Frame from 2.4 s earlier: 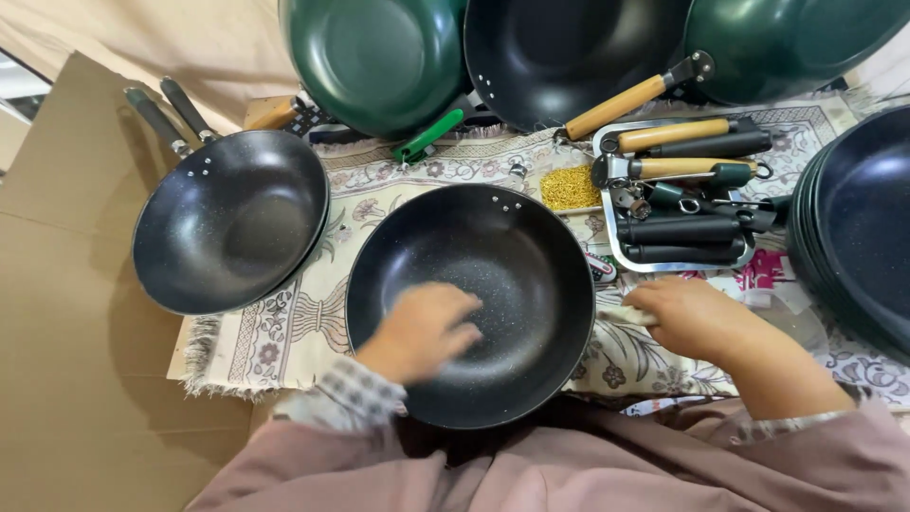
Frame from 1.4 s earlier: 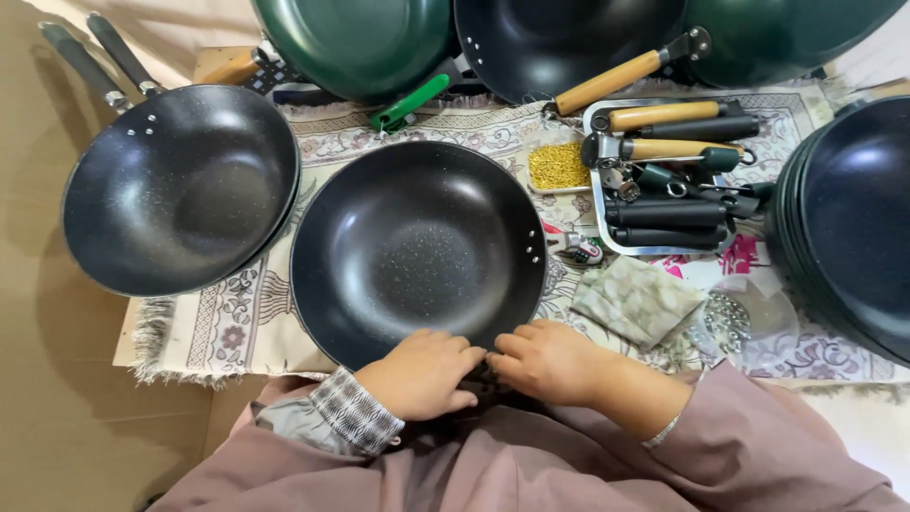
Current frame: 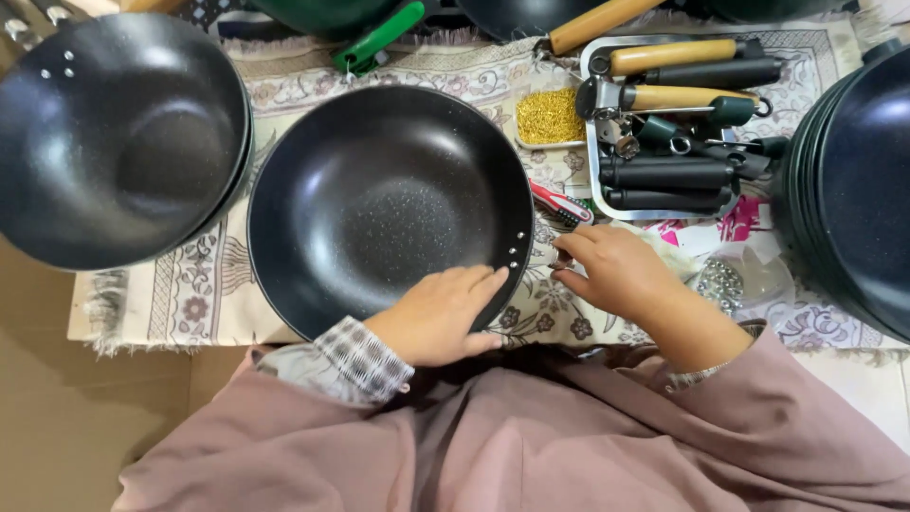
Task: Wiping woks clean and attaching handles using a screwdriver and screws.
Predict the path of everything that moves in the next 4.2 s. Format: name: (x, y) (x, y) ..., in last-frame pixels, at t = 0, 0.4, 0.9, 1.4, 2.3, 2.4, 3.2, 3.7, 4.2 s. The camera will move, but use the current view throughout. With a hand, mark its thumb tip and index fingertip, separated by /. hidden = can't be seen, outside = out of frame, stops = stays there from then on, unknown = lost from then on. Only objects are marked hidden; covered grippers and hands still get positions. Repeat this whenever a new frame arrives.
black tubular handle: (671, 174) (671, 174) (671, 174) (671, 174) (671, 174) (671, 174) (664, 170) (684, 279) (659, 277)
left hand: (497, 340)/(502, 268) (524, 327)/(543, 255) (533, 295)/(554, 249) (529, 298)/(561, 246) (527, 300)/(556, 244) (526, 301)/(555, 243) (510, 283)/(527, 230) (526, 287)/(556, 247) (552, 284)/(564, 260)
right hand: (561, 275)/(559, 246) (642, 246)/(633, 217) (668, 219)/(664, 202) (657, 194)/(665, 160) (698, 130)/(716, 93) (701, 128)/(723, 89) (691, 189)/(683, 150) (718, 296)/(710, 258) (690, 301)/(678, 263)

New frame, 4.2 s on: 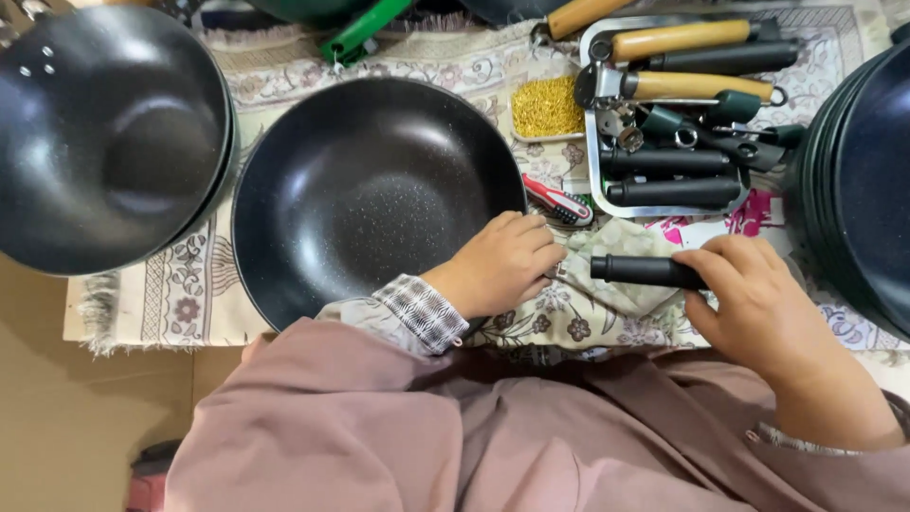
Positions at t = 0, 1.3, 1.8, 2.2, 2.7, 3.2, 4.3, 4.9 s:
black tubular handle: (654, 272) (661, 278) (600, 288) (599, 289) (637, 267) (623, 273) (618, 280) (621, 288)
left hand: (546, 276)/(558, 251) (555, 294)/(579, 235) (598, 319)/(599, 269) (591, 306)/(603, 264) (547, 269)/(557, 233) (548, 270)/(550, 252) (544, 270)/(551, 247) (541, 270)/(549, 243)
right hand: (691, 294)/(679, 254) (681, 299)/(688, 263) (613, 299)/(619, 263) (606, 309)/(603, 273) (648, 295)/(650, 251) (647, 302)/(640, 258) (637, 304)/(623, 265) (643, 313)/(621, 277)

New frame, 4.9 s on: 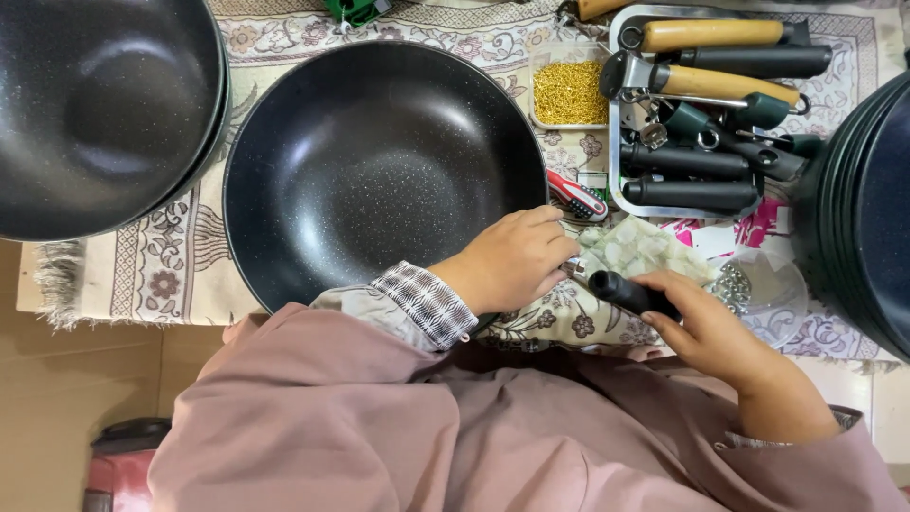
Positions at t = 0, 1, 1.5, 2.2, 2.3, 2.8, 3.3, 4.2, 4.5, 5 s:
black speckled wok: (385, 186) (385, 187) (384, 186) (386, 188) (385, 187) (389, 190) (390, 201) (383, 194) (383, 199) (377, 205)
black tubular handle: (637, 296) (644, 294) (639, 288) (631, 282) (630, 281) (629, 276) (640, 281) (645, 262) (648, 256) (639, 227)
left hand: (560, 272)/(573, 246) (564, 269)/(571, 248) (560, 270)/(570, 248) (558, 274)/(570, 247) (558, 273)/(571, 246) (558, 267)/(574, 241) (541, 244)/(560, 229) (529, 289)/(524, 218) (522, 288)/(516, 224) (522, 301)/(541, 241)
right hand: (652, 321)/(634, 283) (663, 321)/(657, 284) (651, 313)/(650, 279) (645, 308)/(638, 269) (641, 307)/(635, 267) (633, 299)/(627, 261) (685, 325)/(690, 280) (697, 294)/(704, 260) (700, 287)/(706, 252) (699, 224)/(697, 194)

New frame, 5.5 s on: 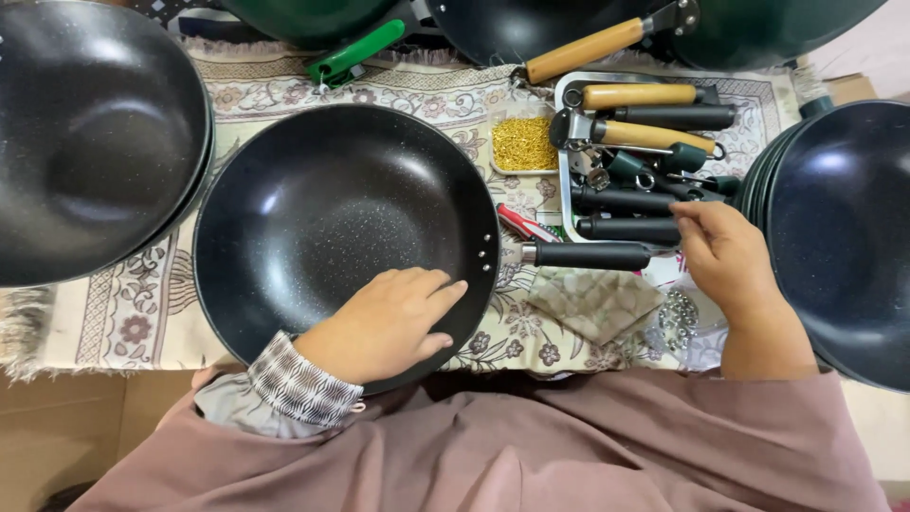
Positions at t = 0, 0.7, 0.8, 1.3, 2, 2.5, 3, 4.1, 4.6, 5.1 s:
black speckled wok: (347, 245) (342, 241) (339, 248) (327, 262) (337, 263) (337, 263) (337, 263) (360, 248) (363, 240) (356, 238)
dark green end cap with long eye bolt: (687, 158) (664, 164) (662, 165) (680, 178) (663, 278) (631, 276) (581, 306) (738, 307) (742, 314) (730, 314)
left hand: (443, 339)/(460, 285) (446, 325)/(461, 282) (440, 321)/(455, 279) (442, 302)/(450, 262) (499, 238)/(528, 206) (539, 300)/(568, 268) (541, 316)/(556, 258) (506, 288)/(528, 248) (505, 284)/(527, 241) (495, 297)/(524, 238)
right hand: (688, 226)/(678, 210) (656, 186)/(662, 146) (660, 184)/(660, 153) (668, 186)/(673, 164) (625, 291)/(677, 243) (644, 292)/(708, 227) (578, 333)/(557, 279) (728, 331)/(737, 292) (737, 334)/(741, 305) (729, 336)/(729, 303)

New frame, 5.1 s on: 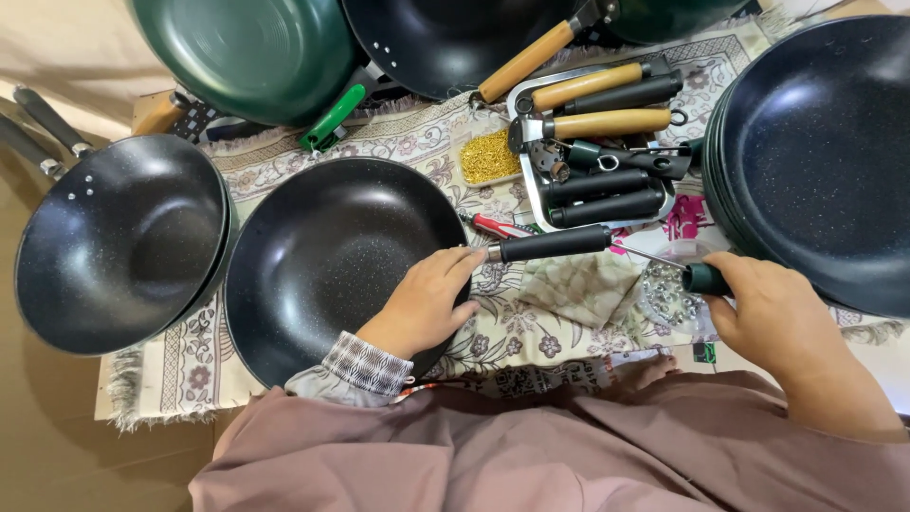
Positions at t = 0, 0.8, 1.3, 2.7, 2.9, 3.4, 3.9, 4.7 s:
black tubular handle: (556, 243) (555, 303) (555, 305) (551, 301) (553, 302) (553, 305) (552, 304) (534, 299)
dark green end cap with long eye bolt: (705, 279) (658, 322) (629, 317) (617, 307) (618, 309) (622, 314) (616, 313) (609, 308)
left hand: (471, 306)/(481, 249) (476, 322)/(492, 278) (484, 322)/(499, 278) (483, 319)/(495, 277) (484, 318)/(496, 277) (487, 322)/(497, 279) (511, 331)/(527, 281) (595, 321)/(595, 289)
right hand: (716, 301)/(708, 268) (673, 347)/(660, 305) (633, 333)/(630, 297) (618, 328)/(614, 288) (617, 329)/(615, 287) (611, 327)/(615, 294) (611, 327)/(606, 297) (646, 329)/(652, 297)

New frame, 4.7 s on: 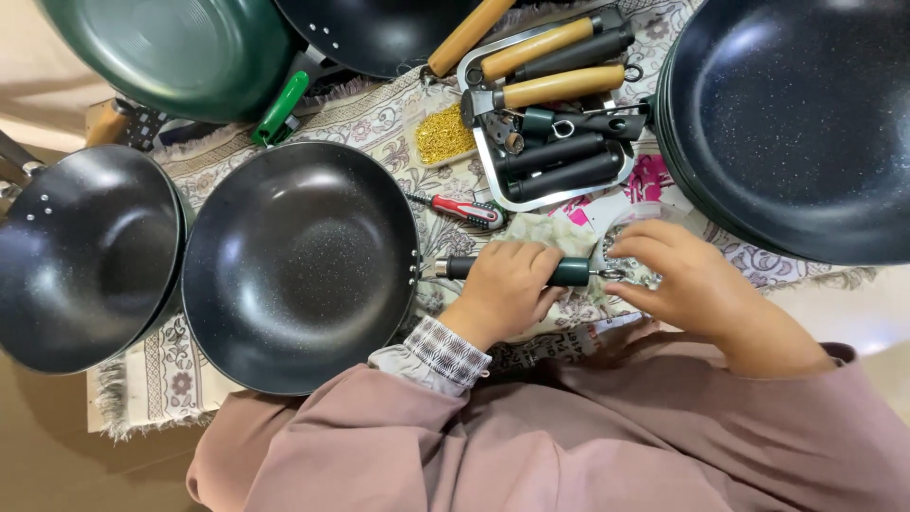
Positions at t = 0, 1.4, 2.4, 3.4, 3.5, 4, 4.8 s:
right hand: (610, 288)/(613, 255) (609, 266)/(607, 271) (611, 292)/(614, 265) (611, 267)/(614, 270) (608, 275)/(610, 253) (603, 277)/(604, 275) (601, 268)/(601, 259)

